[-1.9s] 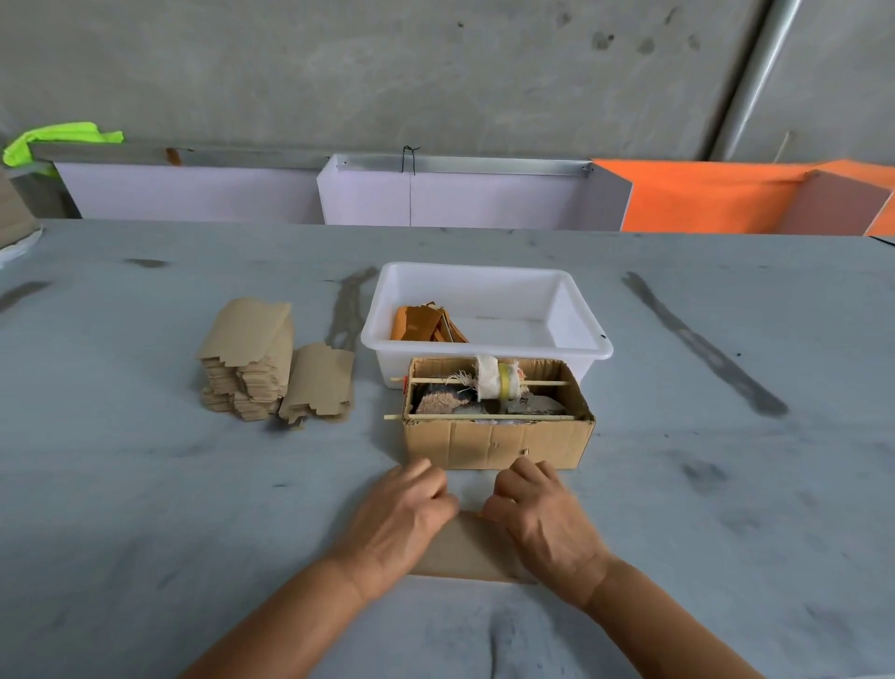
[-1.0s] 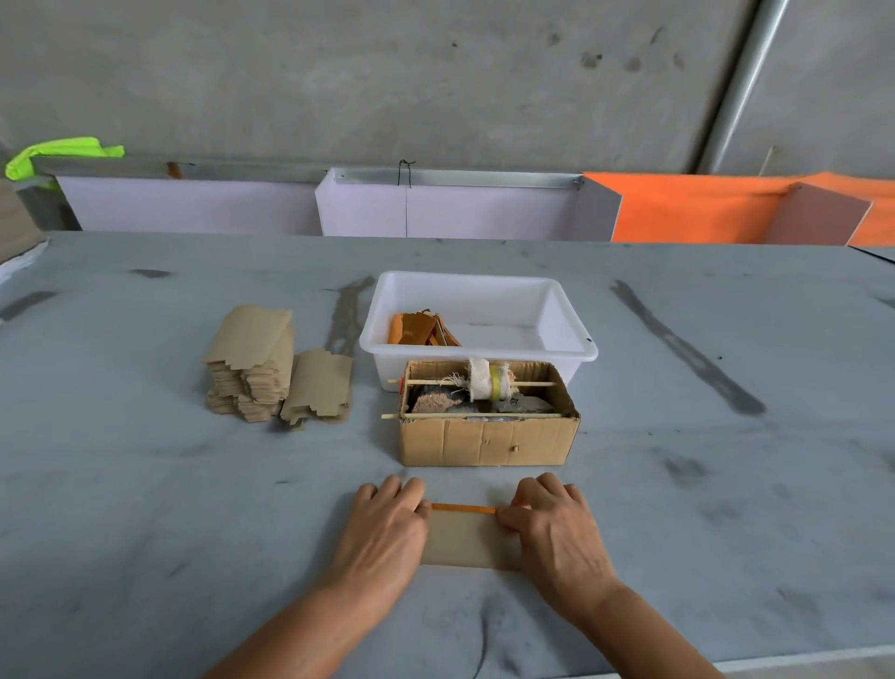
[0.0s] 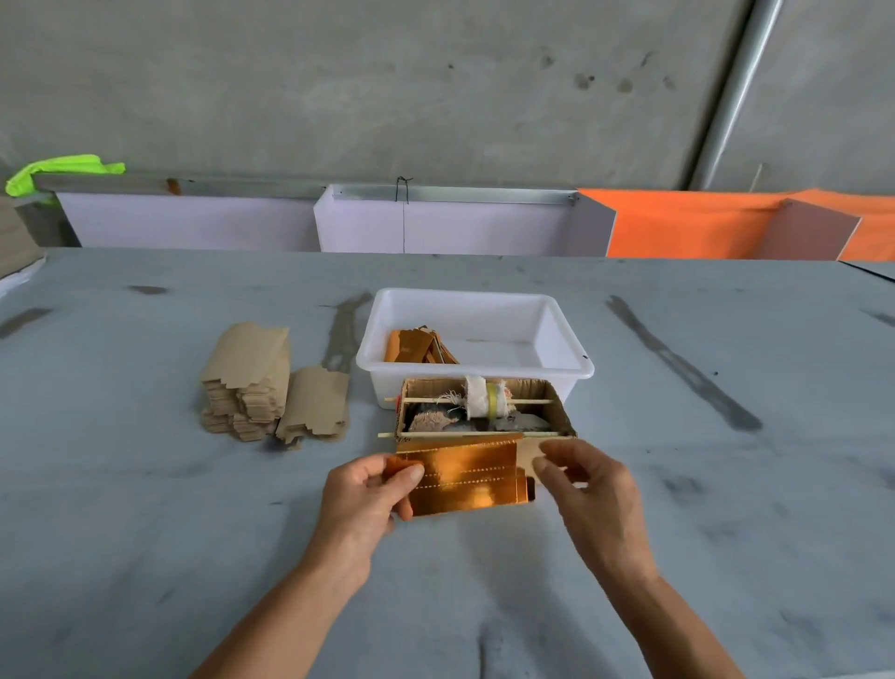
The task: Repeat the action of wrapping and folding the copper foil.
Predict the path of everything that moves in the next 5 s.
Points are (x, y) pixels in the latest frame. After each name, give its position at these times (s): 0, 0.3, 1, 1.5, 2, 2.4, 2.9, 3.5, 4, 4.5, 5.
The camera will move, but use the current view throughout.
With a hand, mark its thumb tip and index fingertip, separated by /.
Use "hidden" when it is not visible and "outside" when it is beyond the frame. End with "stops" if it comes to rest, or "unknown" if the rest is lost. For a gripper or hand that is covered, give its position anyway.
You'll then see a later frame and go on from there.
copper foil box blank: (463, 476) (466, 466) (475, 456) (471, 442) (471, 438) (467, 437) (469, 449) (481, 451) (487, 474) (483, 473) (468, 480)
left hand: (418, 471)/(418, 473) (429, 461)/(431, 461) (448, 459)/(446, 467) (442, 457)/(443, 459) (448, 451)/(441, 438) (466, 453)/(454, 440) (458, 463)/(449, 458) (413, 423)/(449, 445) (466, 502)/(468, 474) (476, 492)/(476, 469) (462, 500)/(460, 490)
right hand: (536, 459)/(532, 447) (517, 459)/(514, 456) (517, 460)/(511, 469) (515, 463)/(513, 471) (516, 453)/(548, 429) (505, 456)/(537, 439) (492, 467)/(493, 473) (528, 459)/(511, 459) (501, 483)/(487, 479) (492, 489)/(471, 482) (476, 497)/(464, 502)

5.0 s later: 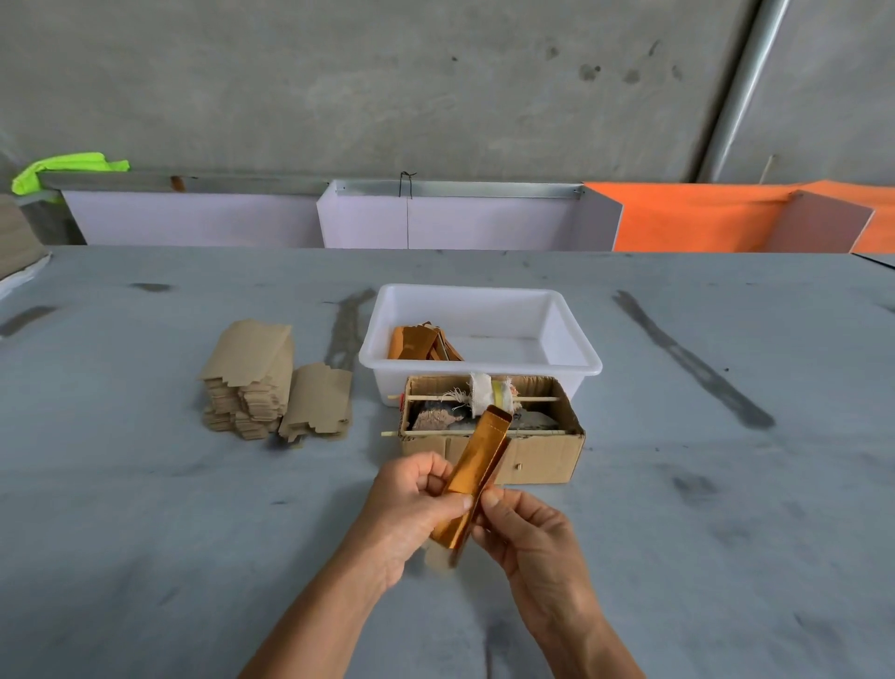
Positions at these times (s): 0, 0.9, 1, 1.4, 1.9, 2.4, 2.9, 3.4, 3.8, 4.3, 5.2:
copper foil box blank: (473, 480) (488, 465) (490, 460) (459, 454) (417, 401) (416, 395) (420, 396) (441, 395) (453, 391) stops
strip of clear tape: hidden hidden hidden hidden hidden hidden hidden hidden hidden (505, 422) (509, 461)
left hand: (467, 501)/(465, 490) (459, 486)/(452, 442) (462, 470)/(446, 441) (458, 464)/(454, 461) (417, 410)/(406, 405) (416, 402)/(405, 399) (423, 402)/(410, 400) (441, 401)/(430, 399) (454, 397)/(437, 399) stops
right hand: (481, 498)/(469, 504) (511, 475)/(514, 481) (511, 469)/(517, 473) (481, 466)/(486, 474) (508, 406)/(503, 401) (480, 411)/(491, 433) (488, 413)/(493, 422) (522, 400)/(513, 386) (515, 410)/(510, 401) (501, 435)/(514, 431) (511, 473)/(509, 466)

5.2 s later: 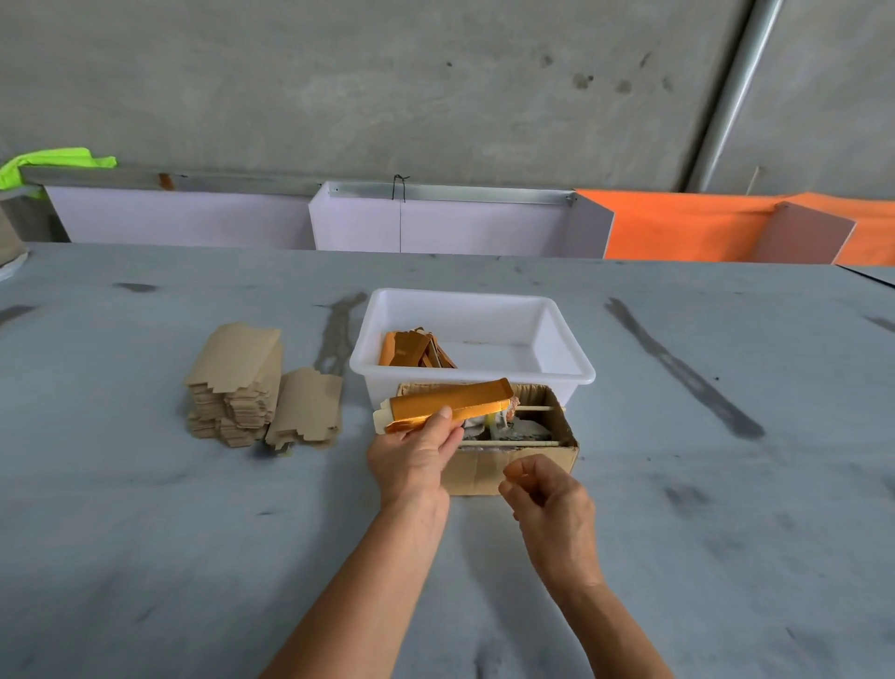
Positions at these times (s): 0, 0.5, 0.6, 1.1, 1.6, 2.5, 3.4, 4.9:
copper foil box blank: (446, 403) (451, 419) (453, 420) (457, 424) (452, 432) (449, 433) (449, 435) (494, 461)
strip of clear tape: (502, 472) (485, 440) (479, 439) (469, 423) (460, 442) hidden hidden hidden
left hand: (451, 411)/(436, 407) (452, 427)/(438, 417) (454, 429)/(439, 414) (455, 434)/(445, 417) (451, 440)/(447, 426) (455, 442)/(449, 431) (454, 429)/(441, 437) (492, 458)/(466, 456)
right hand: (504, 484)/(502, 477) (482, 465)/(490, 460) (476, 456)/(483, 453) (464, 448)/(467, 442) (459, 456)/(460, 441) (455, 463)/(451, 438) (459, 471)/(514, 411) (488, 480)/(511, 436)

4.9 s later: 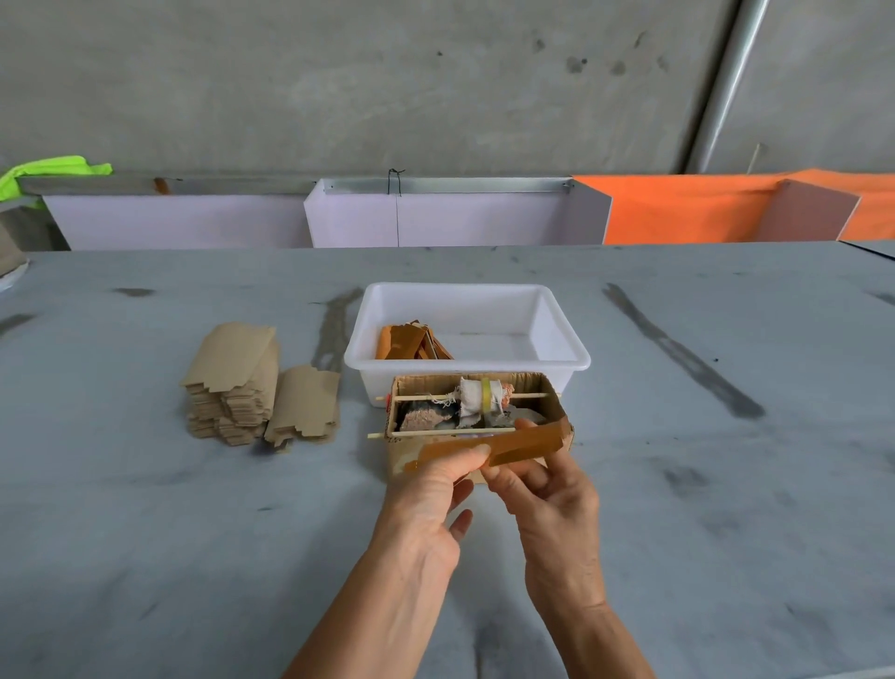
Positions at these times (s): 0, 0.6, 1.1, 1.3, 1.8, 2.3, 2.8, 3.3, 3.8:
copper foil box blank: (487, 449) (477, 465) (473, 460) (474, 462) (470, 450) (475, 403) (453, 344) (420, 309) (412, 337)
left hand: (486, 446)/(461, 446) (477, 464)/(451, 462) (465, 457)/(448, 461) (462, 457)/(445, 459) (469, 453)/(456, 455) (454, 387)/(439, 388) (439, 344)/(428, 344) (406, 310)/(407, 309) (361, 310)/(370, 306)
right hand: (480, 467)/(502, 424) (478, 466)/(478, 458) (477, 458)/(475, 443) (479, 449)/(469, 424) (462, 462)/(476, 450) (480, 415)/(498, 417) (450, 356)/(452, 360) (435, 319)/(431, 319) (428, 328)/(428, 331)

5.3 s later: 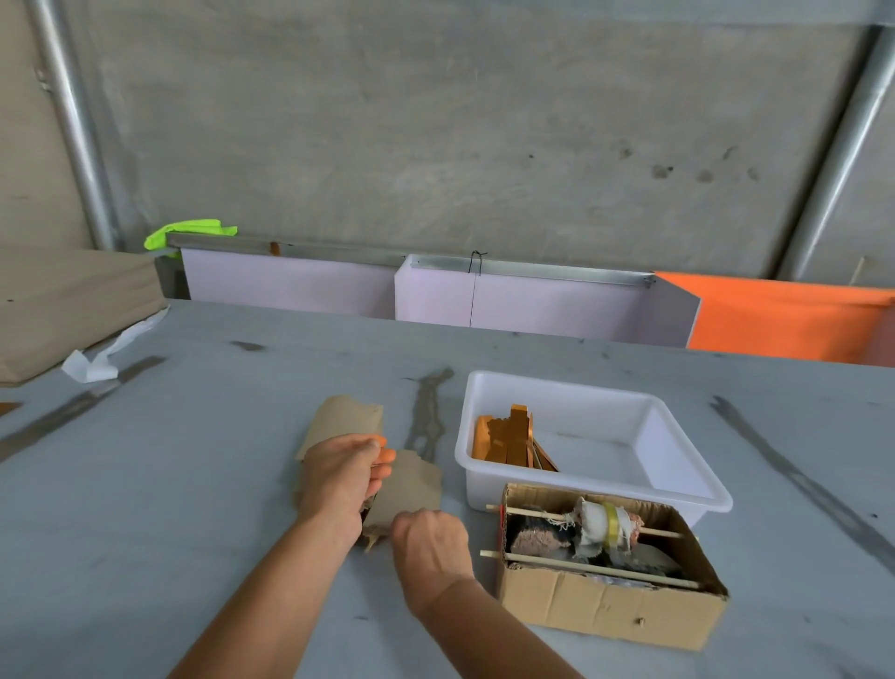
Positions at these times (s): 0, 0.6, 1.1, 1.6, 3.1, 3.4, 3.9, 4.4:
copper foil box blank: (406, 490) (492, 509) (573, 586) (578, 677) outside outside (556, 674) outside
left hand: (374, 441)/(387, 440) (466, 482)/(475, 467) (575, 564)/(585, 570) outside outside outside (551, 668)/(550, 642) (569, 675)/(544, 640)
right hand: (422, 539)/(404, 531) (557, 527)/(561, 538) (646, 588)/(651, 595) outside outside outside (627, 668)/(633, 620) outside/(617, 650)

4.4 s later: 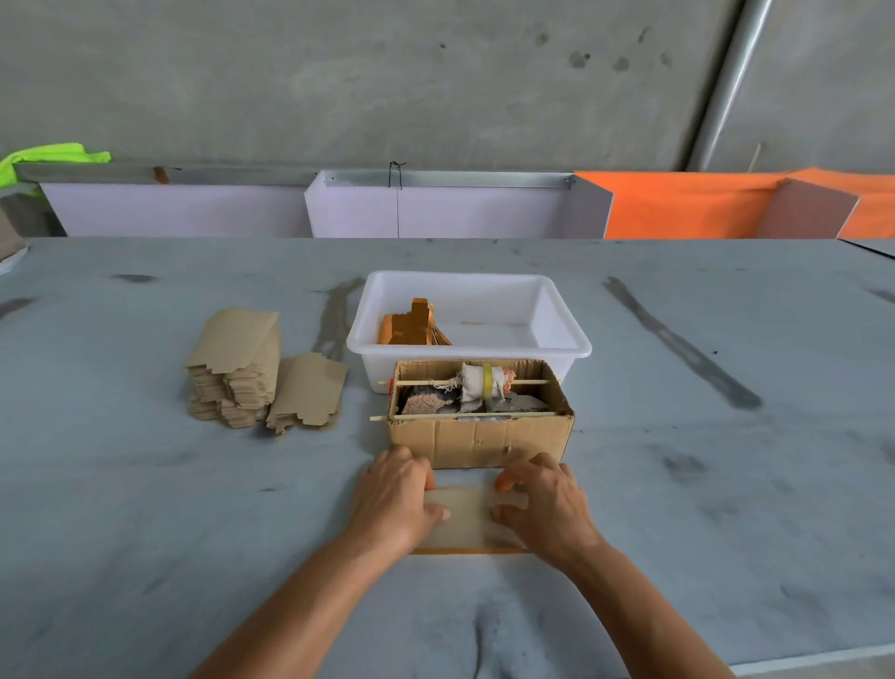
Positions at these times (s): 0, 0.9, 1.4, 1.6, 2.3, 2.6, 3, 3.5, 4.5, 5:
copper foil box blank: (468, 519) (461, 533) (472, 533) (473, 536) (449, 537) (463, 500) (461, 441) (475, 430) (469, 395) (473, 399)
left hand: (452, 498)/(433, 478) (437, 478)/(448, 480) (428, 528)/(429, 553) (440, 547)/(441, 543) (389, 505)/(429, 482) (446, 540)/(438, 499) (398, 436)/(399, 434) (425, 414)/(422, 404) (437, 402)/(438, 415) (445, 412)/(445, 409)
right hand: (493, 501)/(494, 474) (487, 499)/(479, 503) (508, 532)/(495, 536) (508, 516)/(479, 526) (485, 562)/(489, 523) (515, 514)/(512, 524) (532, 433)/(539, 409) (518, 423)/(513, 430) (520, 414)/(512, 428) (513, 422)/(515, 427)

